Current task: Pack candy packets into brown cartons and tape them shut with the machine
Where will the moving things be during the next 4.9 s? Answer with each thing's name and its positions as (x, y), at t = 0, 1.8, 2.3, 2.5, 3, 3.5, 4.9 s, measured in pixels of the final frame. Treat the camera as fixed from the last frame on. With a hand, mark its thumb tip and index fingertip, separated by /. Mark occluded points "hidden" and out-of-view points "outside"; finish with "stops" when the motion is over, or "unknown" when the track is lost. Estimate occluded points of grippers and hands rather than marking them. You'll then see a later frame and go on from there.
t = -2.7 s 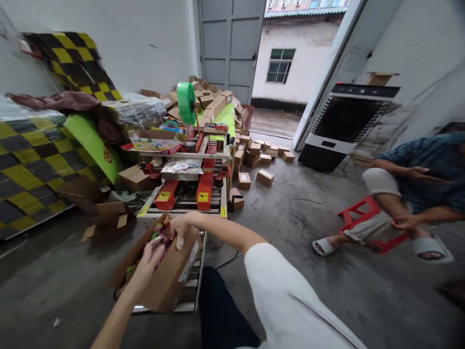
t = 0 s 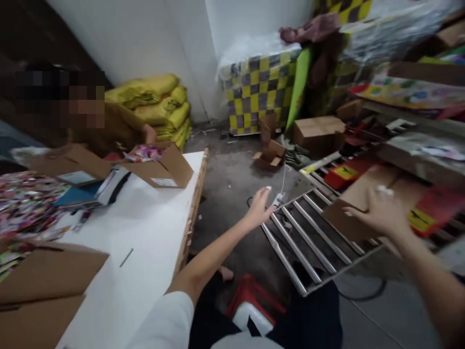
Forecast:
brown carton of candy packets: (160, 167) (208, 201) (284, 217) (303, 224) (304, 228) (303, 226) (316, 228)
right hand: (337, 208)/(350, 189) (203, 223)/(214, 194) (340, 193)/(338, 205) (365, 193)/(358, 203) (346, 208)/(345, 220) (322, 215)/(325, 207) (327, 222)/(336, 208)

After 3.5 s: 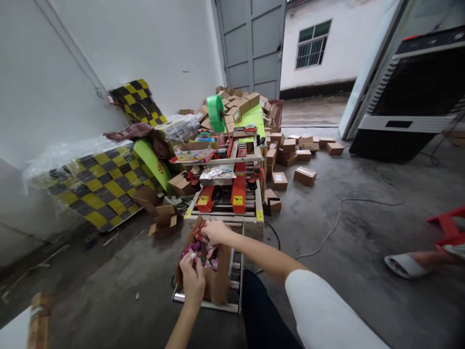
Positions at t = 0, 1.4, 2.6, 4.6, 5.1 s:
brown carton of candy packets: (204, 262) (212, 253) hidden hidden hidden
brown carton of candy packets: hidden hidden hidden outside (205, 260)
left hand: (197, 260)/(194, 250) (207, 247)/(207, 235) unknown
right hand: (205, 243)/(204, 235) (210, 244)/(210, 229) outside/(170, 346) (180, 306)/(182, 262) (212, 242)/(208, 236)

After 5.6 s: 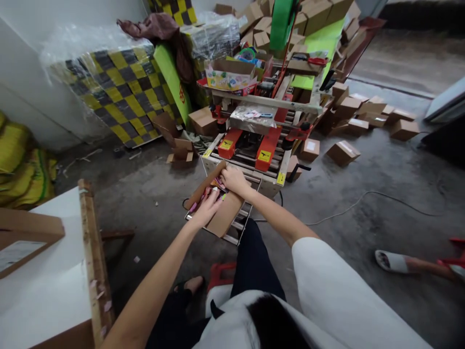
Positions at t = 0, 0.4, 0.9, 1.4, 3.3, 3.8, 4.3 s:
left hand: (219, 203)/(220, 192) (221, 206)/(212, 192) (203, 205)/(202, 203) (223, 189)/(226, 186) unknown
right hand: (220, 176)/(222, 175) (232, 193)/(233, 180) (229, 193)/(232, 178) (224, 189)/(229, 176) unknown

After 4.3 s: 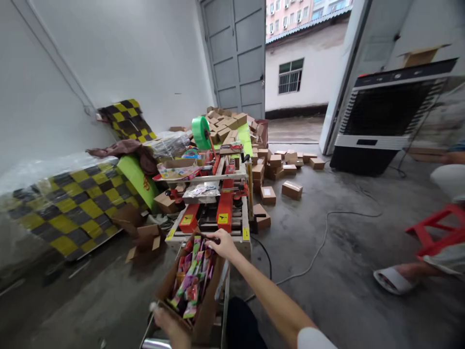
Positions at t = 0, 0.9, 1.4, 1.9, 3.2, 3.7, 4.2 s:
brown carton of candy packets: (192, 286) (194, 294) (193, 287) (201, 284) (202, 222) hidden hidden
right hand: (206, 243)/(205, 237) (198, 248)/(201, 249) (204, 261)/(206, 246) (197, 271)/(196, 254) (229, 296)/(228, 281) unknown

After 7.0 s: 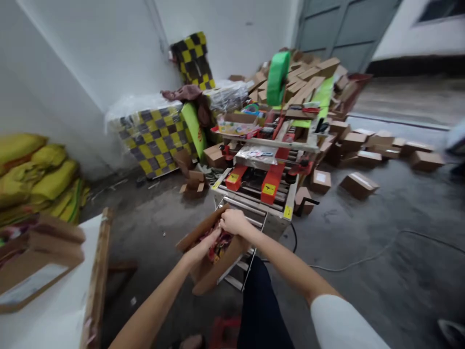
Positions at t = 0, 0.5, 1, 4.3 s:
left hand: (227, 241)/(229, 226) (226, 235)/(224, 219) (215, 214)/(222, 220) unknown
right hand: (221, 221)/(224, 221) (224, 231)/(226, 218) (222, 233)/(227, 216) (238, 230)/(239, 234)

